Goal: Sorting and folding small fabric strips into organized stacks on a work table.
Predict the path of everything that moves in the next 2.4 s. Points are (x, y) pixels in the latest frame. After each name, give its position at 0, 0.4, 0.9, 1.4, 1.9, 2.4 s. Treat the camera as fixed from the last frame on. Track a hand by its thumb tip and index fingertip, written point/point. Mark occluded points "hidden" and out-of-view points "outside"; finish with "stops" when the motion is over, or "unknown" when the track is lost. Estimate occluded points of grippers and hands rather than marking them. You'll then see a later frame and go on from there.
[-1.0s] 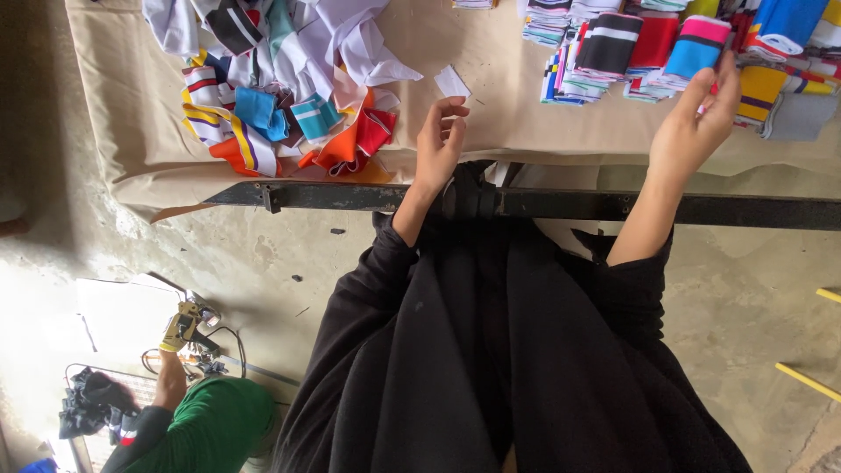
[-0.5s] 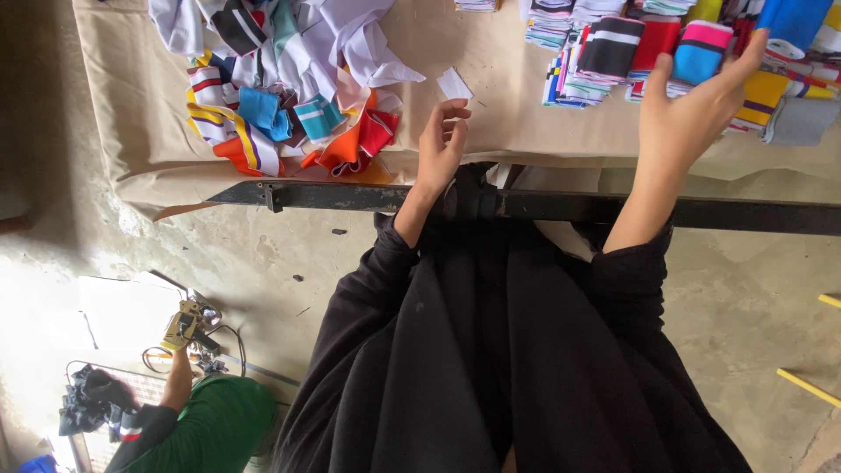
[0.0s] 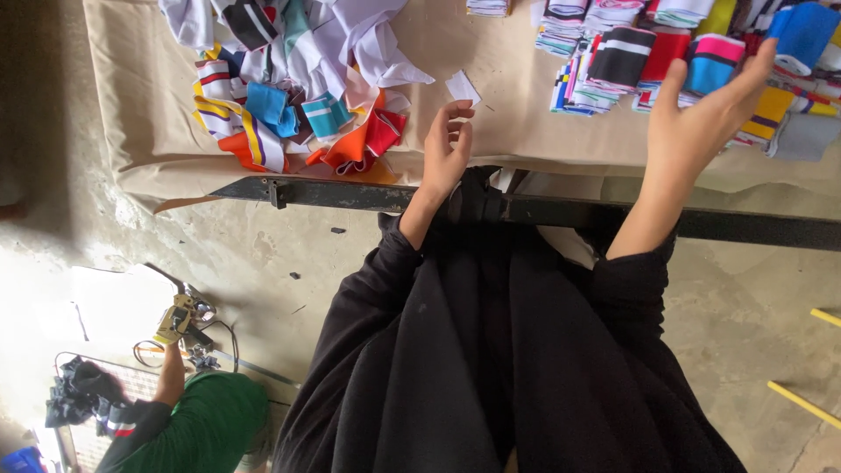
teal fabric strip with white stripe: (326, 116) (326, 116) (323, 109) (338, 111) (463, 146) (433, 147)
left hand: (464, 124)/(470, 105) (340, 117)/(308, 102) (325, 124)/(332, 96) (338, 101)/(335, 100) (451, 115)/(434, 84) (356, 81)/(360, 43)
right hand: (684, 61)/(768, 45) (725, 111)/(760, 90) (664, 137)/(663, 123) (653, 146)/(646, 138) (475, 189)/(475, 178) (494, 198)/(483, 203)

